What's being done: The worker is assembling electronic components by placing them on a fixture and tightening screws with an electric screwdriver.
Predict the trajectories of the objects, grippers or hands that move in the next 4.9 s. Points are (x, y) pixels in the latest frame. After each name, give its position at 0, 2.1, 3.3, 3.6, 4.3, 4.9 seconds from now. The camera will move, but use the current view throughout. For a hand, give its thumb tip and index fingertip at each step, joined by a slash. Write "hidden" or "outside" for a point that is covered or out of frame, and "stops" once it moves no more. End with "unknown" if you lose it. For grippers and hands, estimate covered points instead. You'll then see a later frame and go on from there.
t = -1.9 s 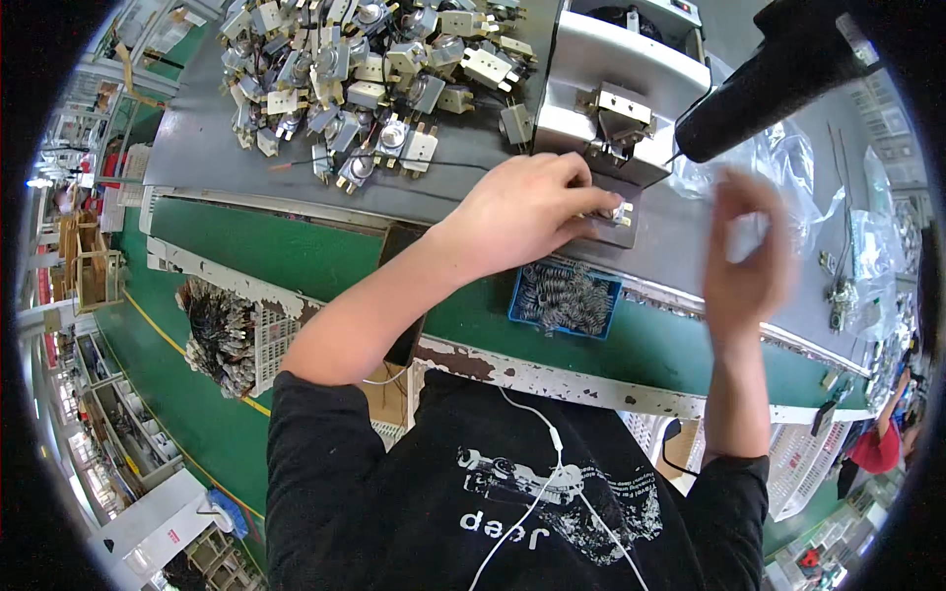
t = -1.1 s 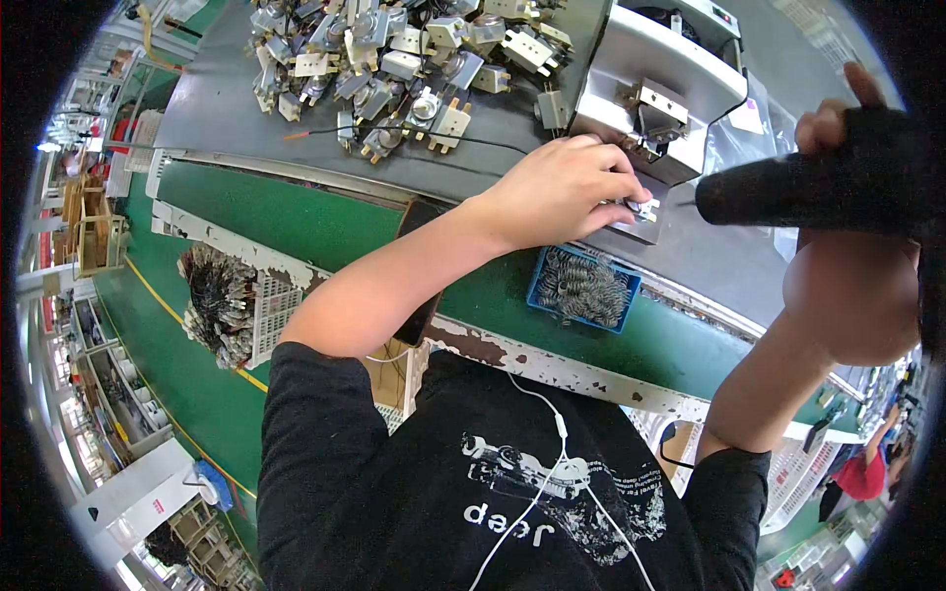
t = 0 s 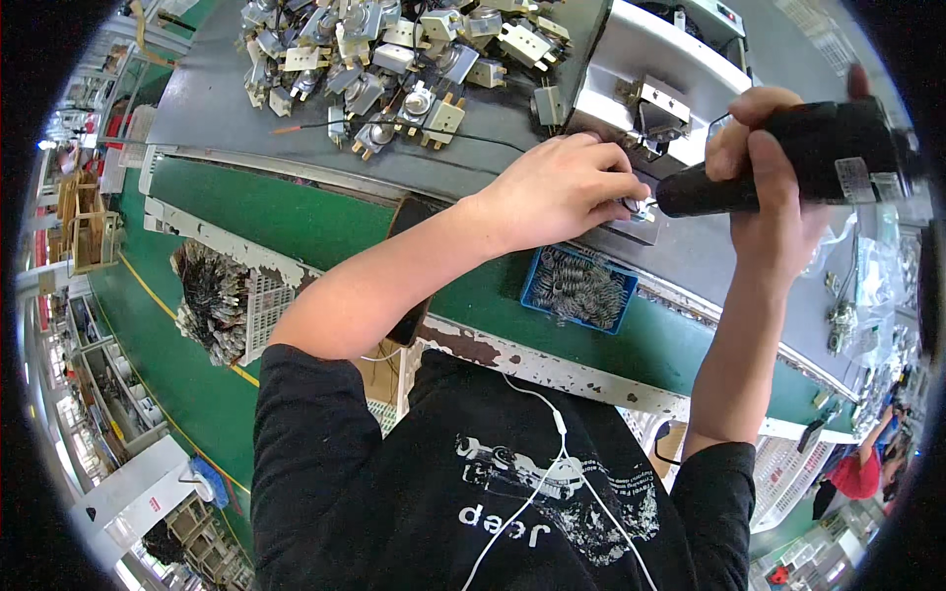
black electric screwdriver: (783, 160) (774, 140) (773, 140) (819, 126) (812, 103) (812, 103)
thermostat with capillary wire: (636, 208) (630, 201) (630, 205) (623, 175) (570, 180) (570, 179)
left hand: (618, 215)/(635, 197) (613, 214)/(606, 187) (617, 216)/(613, 183) (605, 192)/(626, 156) (550, 195)/(572, 161) (552, 196)/(575, 161)
right hand: (757, 126)/(771, 75) (731, 98)/(753, 68) (699, 127)/(792, 36) unknown

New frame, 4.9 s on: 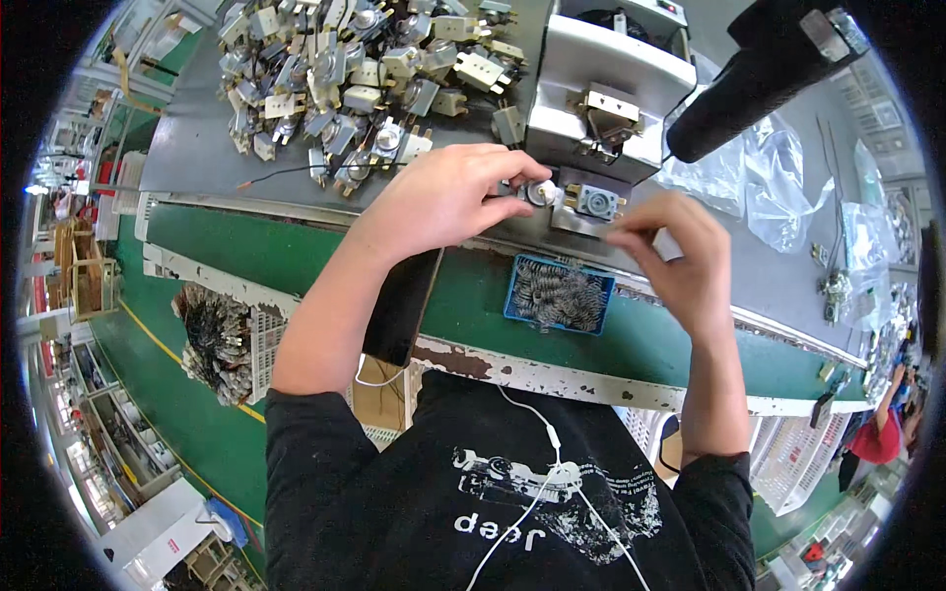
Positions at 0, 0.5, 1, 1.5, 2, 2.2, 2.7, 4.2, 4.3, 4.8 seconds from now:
thermostat with capillary wire: (538, 192) (553, 197) (560, 209) (563, 209) (568, 211) (566, 214) (567, 211) (583, 218) (594, 219) (601, 223)
left hand: (523, 211)/(541, 175) (539, 217)/(550, 183) (545, 229)/(557, 195) (548, 227)/(562, 194) (549, 228)/(564, 193) (547, 231)/(561, 197) (545, 230)/(558, 196) (560, 234)/(573, 202) (569, 238)/(582, 205) (578, 243)/(593, 204)
right hand: (622, 243)/(627, 226) (594, 307)/(595, 284) (769, 214)/(775, 196) (777, 225)/(781, 209) (625, 209)/(621, 192) (615, 204)/(613, 186) (610, 219)/(605, 193) (611, 238)/(612, 176) (604, 244)/(607, 178) (619, 239)/(623, 179)

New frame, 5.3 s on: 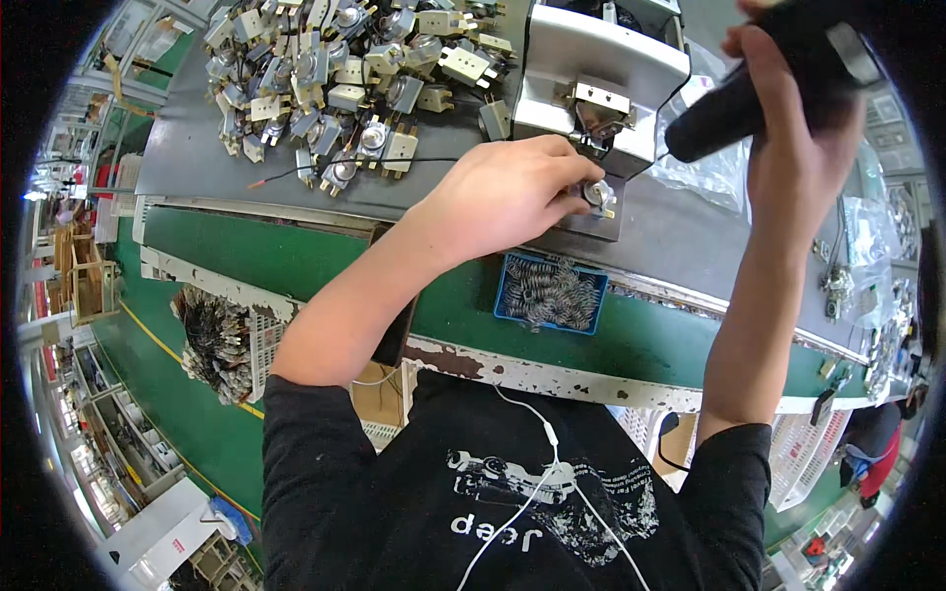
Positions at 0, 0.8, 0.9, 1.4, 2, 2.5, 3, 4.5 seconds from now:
black electric screwdriver: (766, 86) (753, 119) (733, 133) (724, 144) (719, 144) (722, 151) (699, 107) (750, 80)
left hand: (582, 208)/(587, 179) (584, 216)/(589, 188) (582, 215)/(585, 188) (584, 214)/(576, 192) (587, 210)/(573, 196) (586, 213)/(576, 192) (582, 212)/(567, 190) (580, 217)/(586, 194)
right hand: (754, 54)/(792, 15) (829, 129)/(739, 2) (762, 97)/(718, 11) (709, 82)/(798, 28) (707, 98)/(798, 35) (711, 111)/(807, 49) (632, 74)/outside (746, 11)/outside

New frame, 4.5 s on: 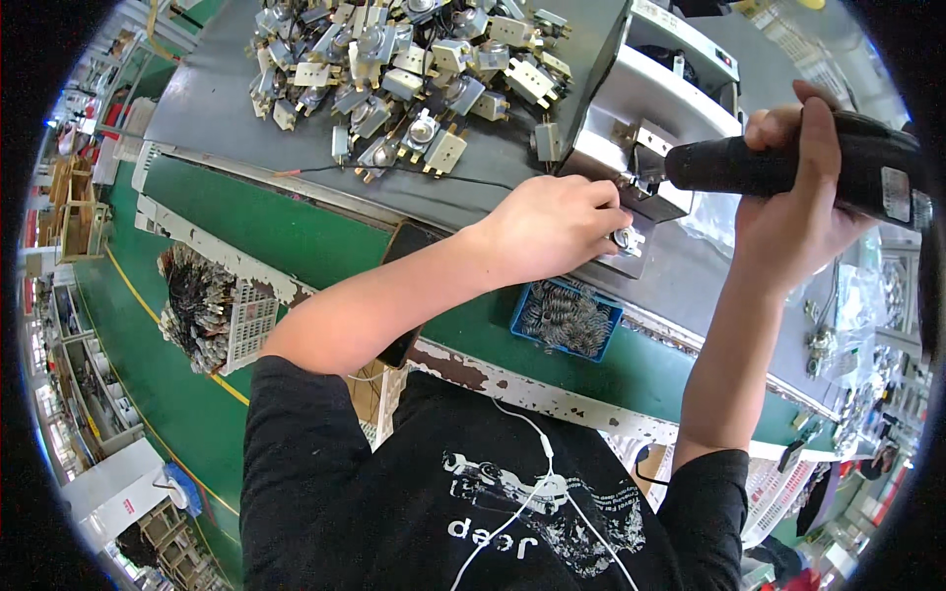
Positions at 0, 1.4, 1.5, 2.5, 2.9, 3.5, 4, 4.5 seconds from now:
black electric screwdriver: (798, 167) (786, 154) (785, 153) (781, 221) (773, 215) (766, 196) (772, 185) (785, 197)
thermostat with capillary wire: (625, 239) (629, 239) (628, 238) (624, 238) (625, 237) (621, 232) (610, 257) (346, 339)
left hand: (606, 249)/(616, 229) (607, 247)/(619, 227) (607, 247)/(619, 226) (613, 251)/(620, 223) (610, 250)/(621, 223) (608, 248)/(623, 222) (578, 272)/(597, 250) (275, 342)/(263, 329)
right hand: (815, 115)/(803, 90) (764, 87)/(832, 79) (765, 87)/(833, 81) (759, 168)/(844, 140) (739, 165)/(834, 134) (716, 152)/(809, 104) (765, 154)/(789, 109) (805, 161)/(848, 138)

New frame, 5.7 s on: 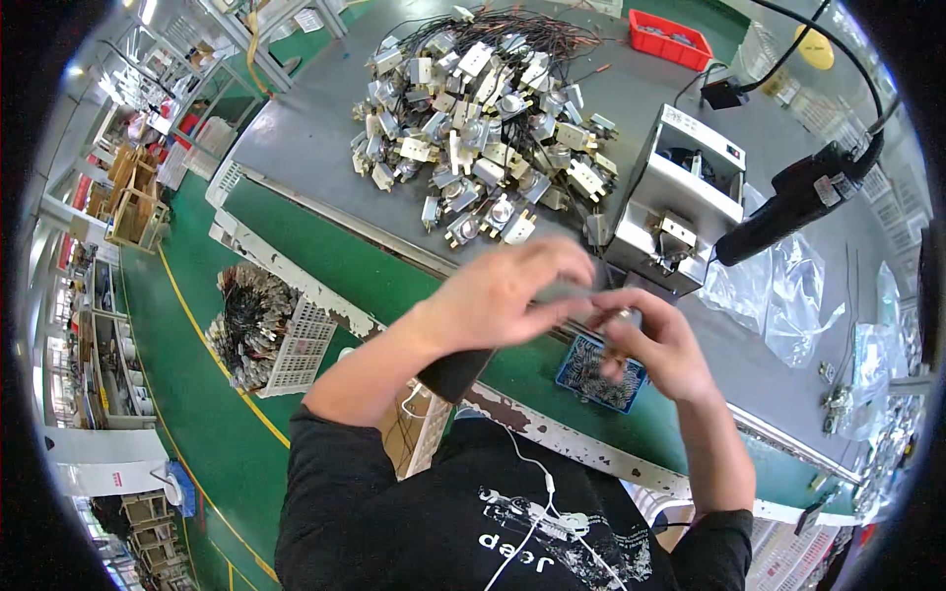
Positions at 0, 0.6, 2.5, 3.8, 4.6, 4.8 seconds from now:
black electric screwdriver: (786, 207) (786, 207) (786, 207) (767, 274) (752, 259) (757, 260)
thermostat with capillary wire: (618, 347) (753, 341) (650, 306) stops
left hand: (583, 313)/(593, 273) (600, 292)/(643, 283) (632, 313)/(648, 300) stops
right hand: (614, 328)/(596, 306) (734, 370)/(753, 325) (765, 260)/(820, 237) (742, 244)/(817, 201) (717, 234)/(774, 188) (718, 241)/(790, 181)

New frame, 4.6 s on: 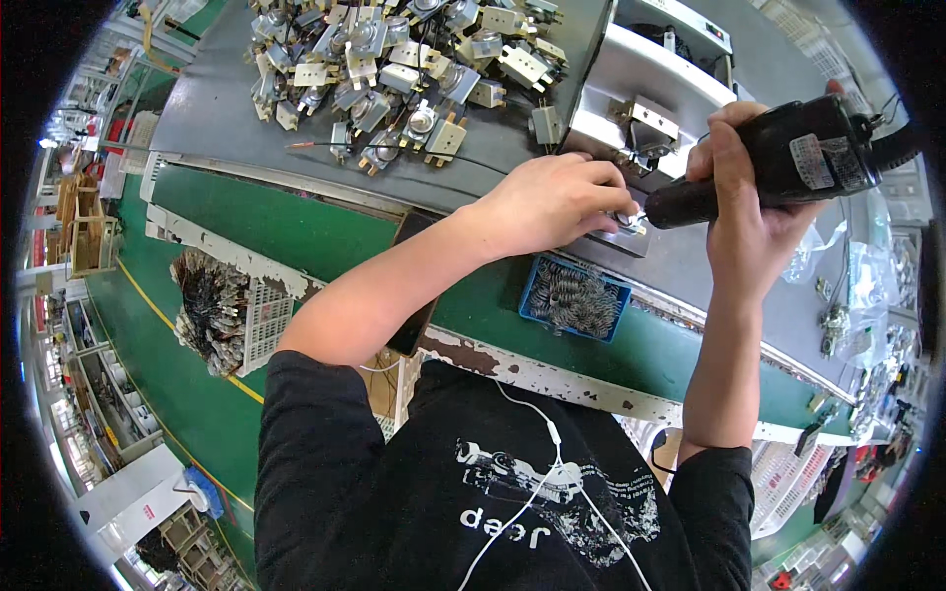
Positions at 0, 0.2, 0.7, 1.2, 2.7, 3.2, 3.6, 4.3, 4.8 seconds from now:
black electric screwdriver: (761, 165) (767, 168) (817, 221) (830, 243) (742, 140) (740, 142) (743, 145) (803, 165) (800, 78)
thermostat with capillary wire: (628, 223) (627, 224) (625, 216) (625, 216) (622, 217) (623, 219) (627, 218) (620, 198) (588, 238)
left hand: (609, 229)/(625, 214) (606, 230)/(623, 215) (644, 180)/(642, 169) (663, 84)/(657, 64) (606, 226)/(599, 200) (607, 229)/(609, 197) (613, 227)/(609, 199) (604, 215)/(622, 183) (564, 251)/(584, 219)
right hand: (714, 129)/(786, 79) (717, 139)/(805, 75) (870, 195)/(846, 118) unknown

